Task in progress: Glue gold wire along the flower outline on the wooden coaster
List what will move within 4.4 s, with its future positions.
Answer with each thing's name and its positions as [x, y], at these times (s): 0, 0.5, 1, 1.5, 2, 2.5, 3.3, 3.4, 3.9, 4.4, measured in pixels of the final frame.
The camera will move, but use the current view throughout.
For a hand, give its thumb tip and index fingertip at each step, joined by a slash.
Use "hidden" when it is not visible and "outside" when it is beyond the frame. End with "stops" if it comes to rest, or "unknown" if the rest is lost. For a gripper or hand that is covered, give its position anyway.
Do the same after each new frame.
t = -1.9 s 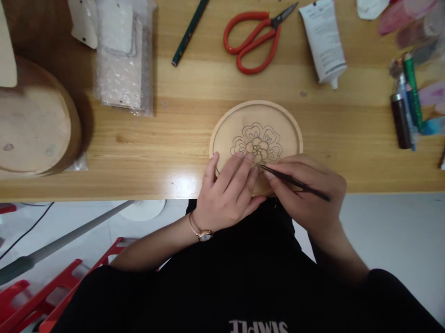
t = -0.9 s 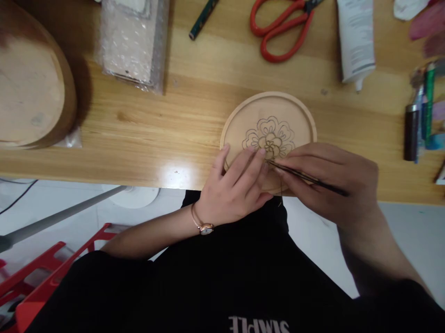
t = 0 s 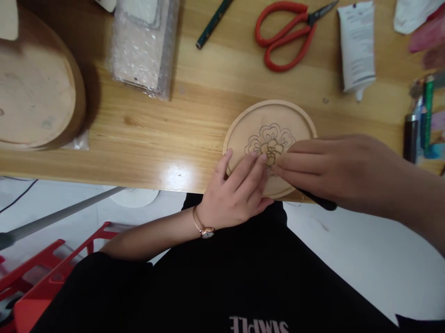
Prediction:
black tweezers: [307, 193] [315, 201] [327, 200] [294, 199] [293, 198] [293, 198] [299, 192] [301, 191] [308, 183] [309, 183]
left hand: [274, 201]/[270, 172] [274, 202]/[268, 173] [274, 201]/[268, 173] [269, 198]/[269, 174] [266, 195]/[269, 173] [266, 195]/[269, 173] [269, 198]/[275, 173] [269, 198]/[275, 173] [265, 200]/[269, 176] [258, 197]/[267, 171]
right hand: [289, 184]/[290, 184] [297, 183]/[298, 186] [289, 185]/[293, 178] [276, 180]/[277, 176] [274, 178]/[276, 175] [276, 179]/[275, 177] [280, 176]/[277, 175] [280, 175]/[278, 173] [283, 173]/[279, 173] [283, 172]/[280, 170]

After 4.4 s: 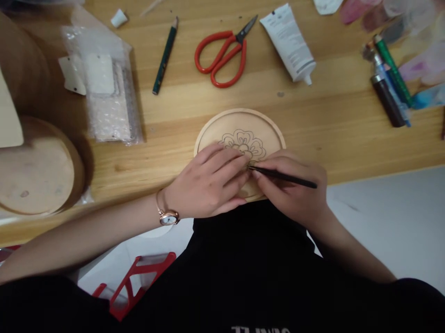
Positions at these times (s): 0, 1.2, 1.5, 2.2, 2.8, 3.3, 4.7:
left hand: [245, 202]/[248, 175] [244, 201]/[248, 173] [243, 198]/[246, 174] [245, 194]/[246, 172] [244, 194]/[248, 173] stops

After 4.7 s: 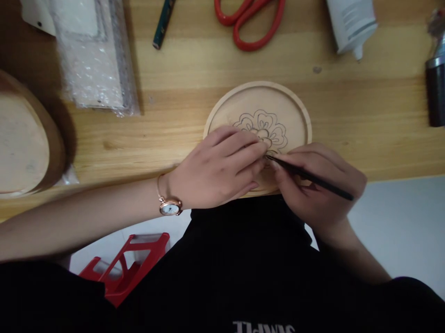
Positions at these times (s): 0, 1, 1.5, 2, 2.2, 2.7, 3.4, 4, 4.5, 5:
black tweezers: [310, 177] [310, 177] [313, 175] [314, 173] [312, 175] [311, 185] [336, 192] [327, 184] [324, 181] [440, 183]
left hand: [256, 185]/[266, 164] [257, 184]/[265, 163] [257, 183]/[264, 165] [257, 183]/[265, 164] [256, 184]/[265, 166] [257, 190]/[264, 164] [286, 203]/[281, 163] [286, 204]/[279, 162] [286, 205]/[280, 163] [283, 203]/[281, 167]
right hand: [275, 166]/[274, 165] [275, 167]/[276, 164] [276, 167]/[277, 164] [277, 164]/[276, 163] [274, 165]/[277, 164] [276, 170]/[279, 166] [294, 172]/[297, 169] [291, 168]/[289, 167] [292, 167]/[288, 167] [337, 157]/[346, 148]

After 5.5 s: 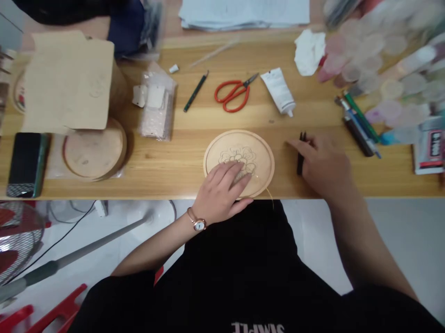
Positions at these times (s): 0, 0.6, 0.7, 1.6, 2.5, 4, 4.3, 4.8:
B-7000 glue tube: [278, 91] [278, 89] [296, 98] [305, 220] [275, 133] [307, 146] [301, 141] [297, 141]
wooden coaster with flower outline: [239, 164] [239, 164] [239, 164] [235, 167] [239, 173] [244, 169] stops
thin gold wire: [268, 191] [268, 191] [268, 191] [268, 191] hidden [267, 137] stops
left hand: [254, 202]/[250, 177] [259, 202]/[251, 178] [261, 199]/[251, 177] [223, 145]/[229, 145] [209, 175]/[215, 161] [238, 156]/[244, 157] [241, 156]/[243, 155] [242, 156]/[246, 155]
right hand: [302, 153]/[286, 145] [257, 105]/[293, 98] [279, 105]/[311, 106] [291, 227]/[284, 214] [269, 164]/[281, 151] [274, 150]/[282, 142] [276, 143]/[282, 137] [274, 143]/[279, 140]

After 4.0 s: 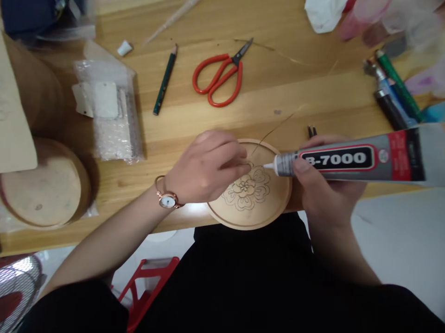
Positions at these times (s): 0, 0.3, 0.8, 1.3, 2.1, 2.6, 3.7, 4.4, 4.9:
B-7000 glue tube: [351, 159] [341, 151] [334, 152] [332, 186] [310, 194] [311, 193] hidden [308, 191] [311, 191]
left hand: [240, 172]/[247, 170] [244, 169]/[246, 165] [246, 170]/[251, 166] [241, 170]/[249, 169] [248, 165]/[246, 163] stops
right hand: [293, 161]/[305, 150] [295, 151]/[304, 142] [291, 152]/[299, 145] [275, 186]/[294, 154] [266, 186]/[269, 166] [267, 185]/[273, 165] unknown

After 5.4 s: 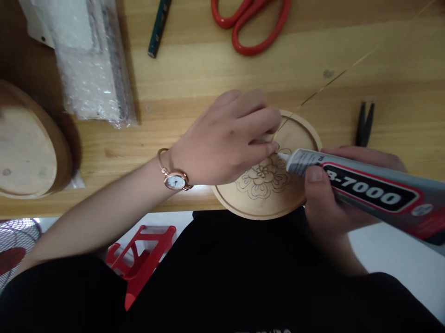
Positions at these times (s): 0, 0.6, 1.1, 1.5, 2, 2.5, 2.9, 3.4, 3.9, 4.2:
black tweezers: [364, 134] [364, 134] [364, 134] [364, 134] [357, 136] [368, 155] [316, 214] [281, 219] [279, 223] [300, 199]
B-7000 glue tube: [373, 190] [406, 199] outside [413, 111] [438, 104] stops
wooden coaster with flower outline: [267, 165] [267, 165] [267, 165] [267, 165] [266, 177] [246, 166] [227, 174] [224, 170] stops
thin gold wire: [314, 95] [315, 95] [317, 109] [340, 94] [318, 152] [299, 199] stops
left hand: [278, 149]/[268, 140] [267, 145]/[275, 154] [262, 140]/[284, 153] [258, 143]/[285, 147] [294, 210]/[288, 187] [263, 234]/[277, 217] [245, 222]/[238, 204] [257, 212]/[245, 185] stops
right hand: [296, 171]/[318, 150] [327, 168]/[348, 156] [378, 140]/outside [438, 115]/[390, 95] [352, 148]/[353, 128] [383, 176]/[359, 157] [322, 231]/[299, 227] [290, 234]/[262, 230] [289, 244]/[261, 242] [290, 223]/[280, 204]

